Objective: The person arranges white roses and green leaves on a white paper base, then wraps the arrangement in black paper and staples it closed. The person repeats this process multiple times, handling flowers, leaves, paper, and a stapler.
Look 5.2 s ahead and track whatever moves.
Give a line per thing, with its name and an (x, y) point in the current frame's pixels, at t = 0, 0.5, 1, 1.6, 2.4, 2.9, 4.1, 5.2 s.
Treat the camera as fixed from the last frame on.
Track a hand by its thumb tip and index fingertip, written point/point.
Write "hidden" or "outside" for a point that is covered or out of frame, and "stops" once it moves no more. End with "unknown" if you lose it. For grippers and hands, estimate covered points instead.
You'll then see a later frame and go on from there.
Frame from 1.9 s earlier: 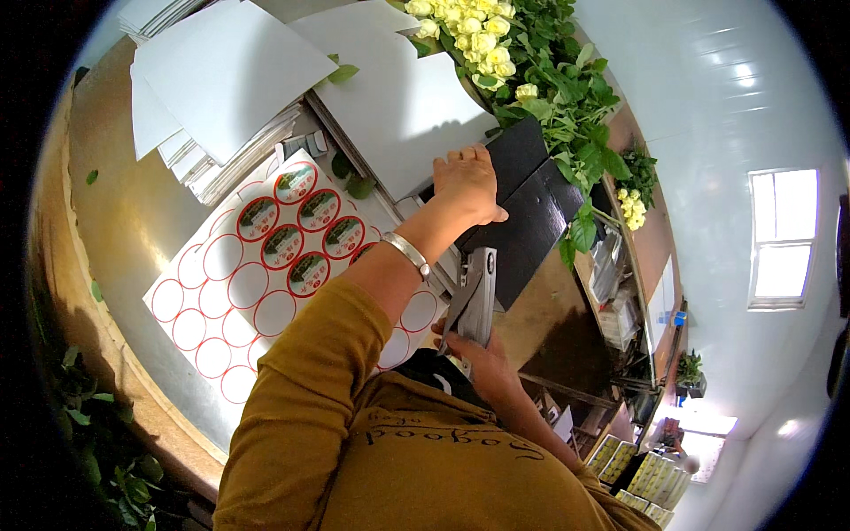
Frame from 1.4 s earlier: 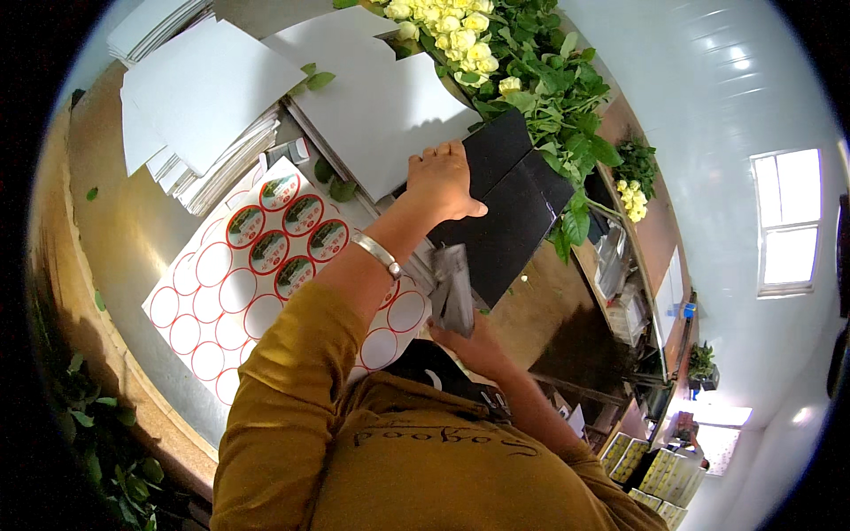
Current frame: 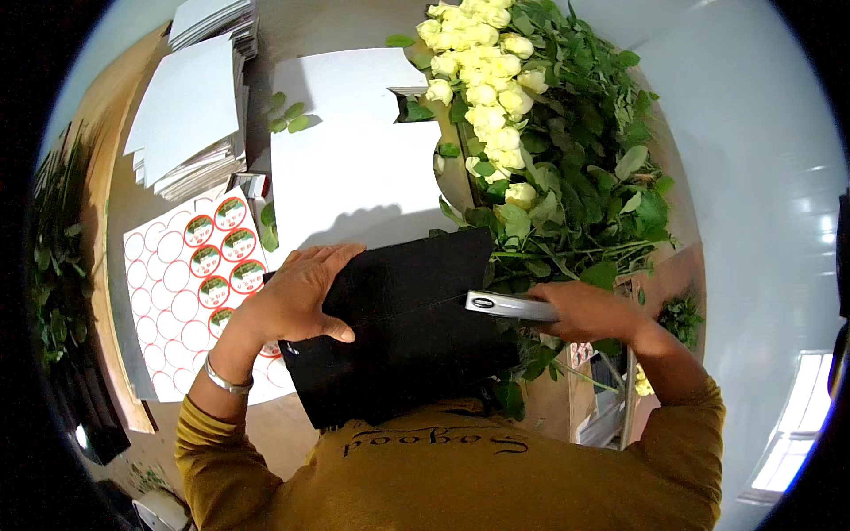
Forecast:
rose bouquet in black paper wrap: (422, 323) (402, 322) (430, 319) (419, 319) (418, 320) (417, 319) (426, 319) (416, 315)
silver plier stapler: (515, 307) (344, 173) (350, 176) (350, 176) (350, 176) (350, 176) (536, 245) (564, 211)
left hand: (349, 342)/(360, 248) (364, 328)/(365, 250) (494, 265)/(473, 227) (477, 262)/(460, 249) (466, 257)/(447, 251) (466, 257)/(450, 250) (462, 251)/(451, 250) (462, 249)/(442, 248)
right hand: (538, 330)/(538, 302) (376, 203)/(374, 161) (486, 259)/(474, 257) (463, 249)/(454, 240) (477, 246)/(461, 238) (478, 256)/(469, 244) (568, 264)/(543, 221) (571, 234)/(572, 191)

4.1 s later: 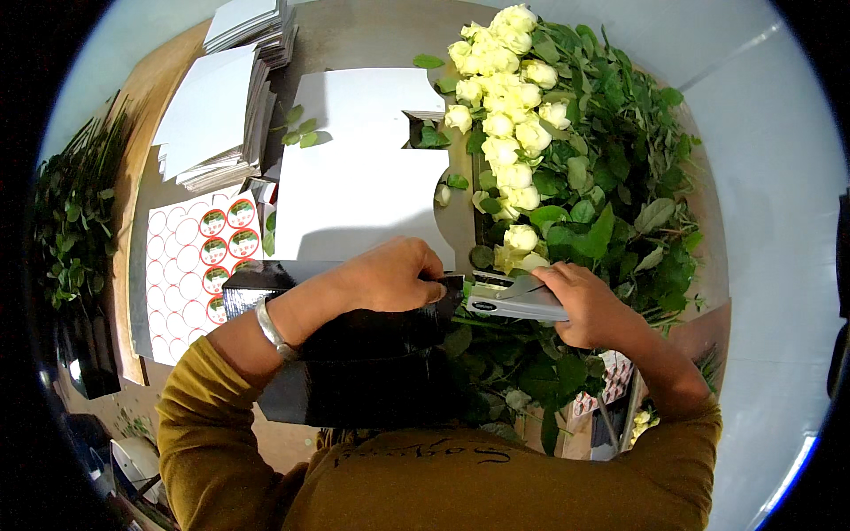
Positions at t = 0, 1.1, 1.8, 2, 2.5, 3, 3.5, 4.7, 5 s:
rose bouquet in black paper wrap: (388, 352) (378, 345) (374, 348) (366, 369) (360, 355) (326, 355) (320, 320) (326, 299) (324, 295)
silver plier stapler: (518, 299) (543, 268) (480, 472) (500, 461) (536, 404) (527, 376) (513, 434) (534, 382) (528, 352)
left hand: (437, 292)/(430, 288) (437, 289)/(423, 283) (413, 282)/(407, 289) (414, 314)/(402, 316) (465, 459)/(473, 392) (460, 393)/(465, 362) (454, 369)/(459, 346) (449, 340)/(448, 331) (449, 335)/(447, 327)
right hand: (559, 322)/(538, 272) (559, 292)/(568, 244) (441, 483)/(442, 461) (452, 476)/(453, 451) (517, 426)/(476, 406) (512, 381)/(471, 376) (512, 454)/(454, 439) (576, 362)/(573, 330) (574, 332)/(570, 316)

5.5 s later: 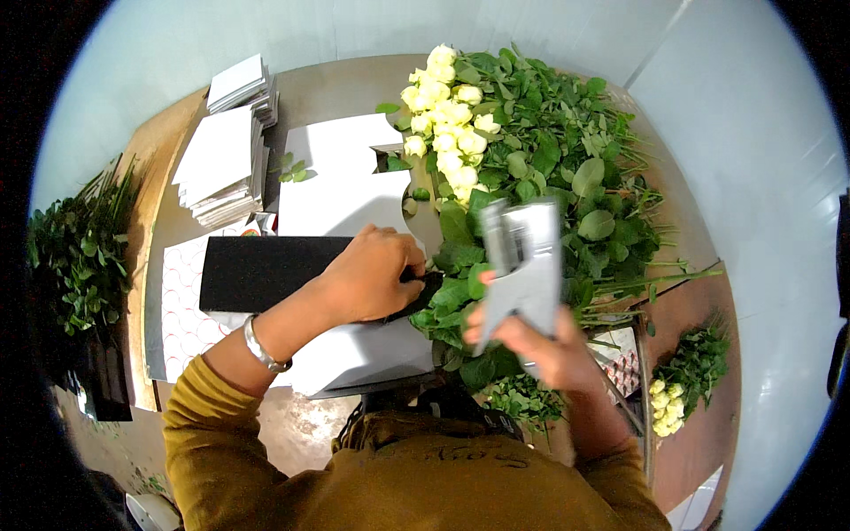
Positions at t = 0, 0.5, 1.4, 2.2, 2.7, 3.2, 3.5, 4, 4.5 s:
rose bouquet in black paper wrap: (319, 265) (342, 306) (267, 402) (176, 297) (185, 300) (167, 307) stops
silver plier stapler: (523, 272) (453, 292) (128, 507) (198, 312) (236, 307) (232, 315) stops
white die-cut wrapping sheet: (343, 219) (343, 219) (343, 219) (343, 219) (343, 219) (343, 219) (347, 249) stops
left hand: (411, 288)/(408, 276) (271, 247)/(278, 245) (221, 342)/(248, 318) (152, 331)/(146, 308) (150, 332)/(152, 320) (258, 340)/(254, 314) (318, 346)/(286, 319) (297, 336)/(280, 311) (265, 330)/(259, 299)
right hand: (498, 316)/(485, 288) (426, 326)/(423, 308) (277, 523)/(353, 379) (219, 329)/(232, 324) (253, 328)/(269, 292) (389, 281)/(407, 264) (422, 317)/(446, 299) (440, 305)/(452, 289) (449, 297)/(450, 294)

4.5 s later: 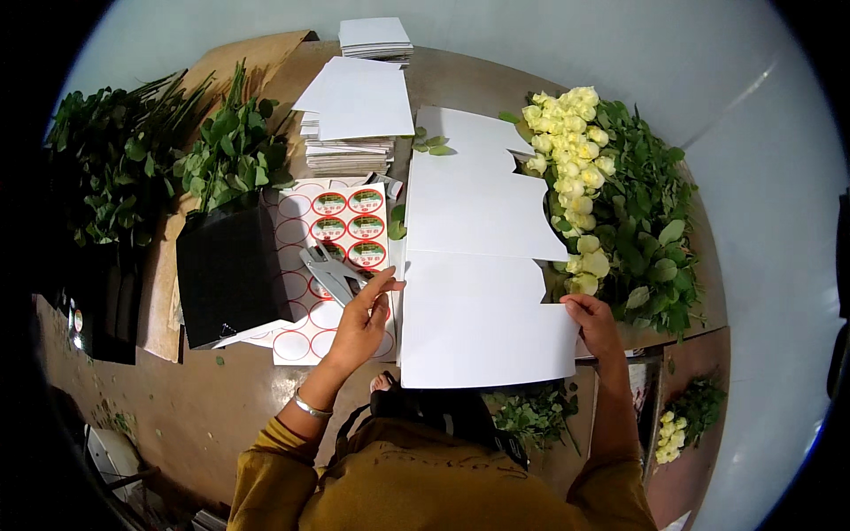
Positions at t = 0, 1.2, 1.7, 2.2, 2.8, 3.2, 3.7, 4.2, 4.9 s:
white die-cut wrapping sheet: (481, 246) (481, 243) (494, 280) (471, 297) (473, 283) (474, 295) (474, 298) (474, 294) (469, 300)
green leaf sprig: (432, 143) (432, 143) (432, 143) (432, 143) (432, 143) (438, 193) (811, 317) hidden hidden
white rose with leafy stem: hidden hidden hidden hidden hidden hidden (579, 206) (601, 209) (702, 192)
left hand: (385, 302)/(389, 268) (404, 308)/(381, 270) (450, 381)/(457, 363) (431, 405)/(439, 379) (459, 335)/(453, 276) (455, 351)/(442, 284) (449, 352)/(439, 282) (445, 355)/(440, 283) (441, 351)/(440, 281)
right hand: (567, 305)/(561, 303) (567, 299)/(562, 293) (580, 340)/(572, 340) (465, 375)/(447, 379) (470, 376)/(455, 379) (442, 233)/(443, 217) (662, 203)/(654, 190) (612, 223)/(607, 201) (683, 214)/(701, 186)

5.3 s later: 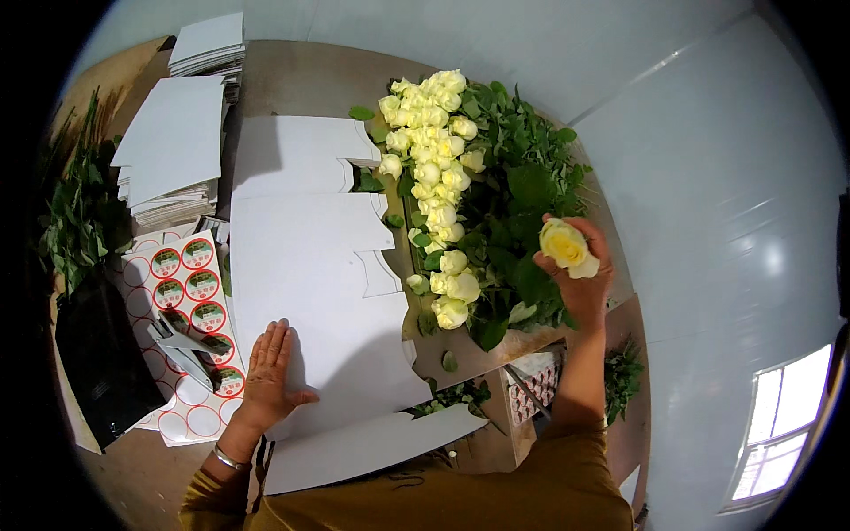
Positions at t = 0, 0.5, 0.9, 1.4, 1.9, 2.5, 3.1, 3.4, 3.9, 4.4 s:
white rose with leafy stem: (566, 247) (761, 264) (315, 415) (311, 429) (309, 437) (311, 433) (310, 438) stops
white rose with leafy stem: hidden hidden hidden hidden (451, 221) (530, 187) (301, 407) stops
white rose with leafy stem: hidden hidden hidden hidden hidden hidden hidden (458, 235) (559, 225) (471, 266)
left hand: (312, 402)/(287, 331) (314, 397)/(289, 332) (313, 382)/(299, 332) (315, 410)/(313, 401) (316, 427)/(311, 422) (316, 422)/(307, 404) (317, 424)/(317, 393) stops
right hand: (535, 259)/(563, 221) (713, 225)/(728, 214) (347, 411)/(338, 400) (332, 429)/(329, 424) (456, 227)/(471, 210) (575, 239)/(580, 226) (403, 279)/(398, 270) (465, 245)/(464, 223) (561, 241)/(568, 208) (476, 238)/(478, 223)

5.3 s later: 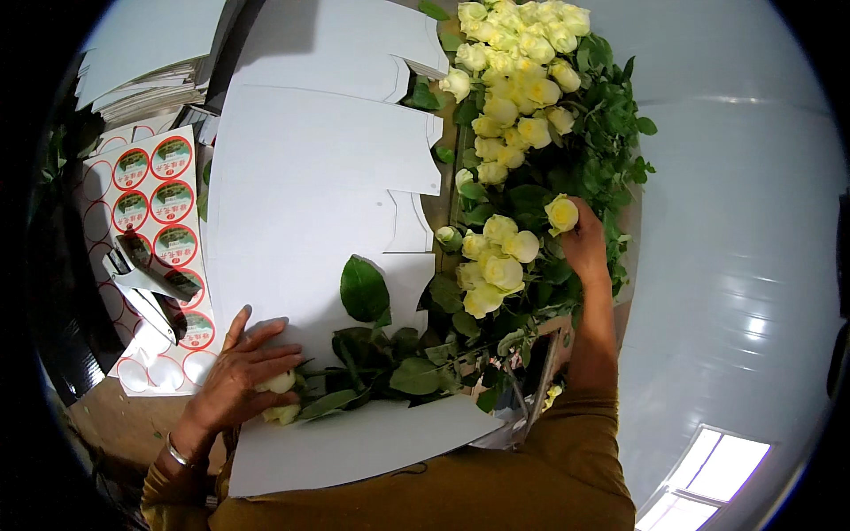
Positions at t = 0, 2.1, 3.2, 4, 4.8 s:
white rose with leafy stem: (562, 214) (763, 200) (273, 352) (280, 342) (271, 340)
white rose with leafy stem: hidden hidden hidden (574, 312) (274, 318)
left hand: (291, 402)/(298, 364) (294, 380)/(299, 359) (291, 378)/(290, 330) (289, 351)/(294, 326) (284, 354)/(284, 296)
right hand: (562, 224)/(556, 201) (757, 221)/(772, 206) (606, 175)/(620, 163) (619, 326)/(608, 299) (367, 297)/(346, 249)

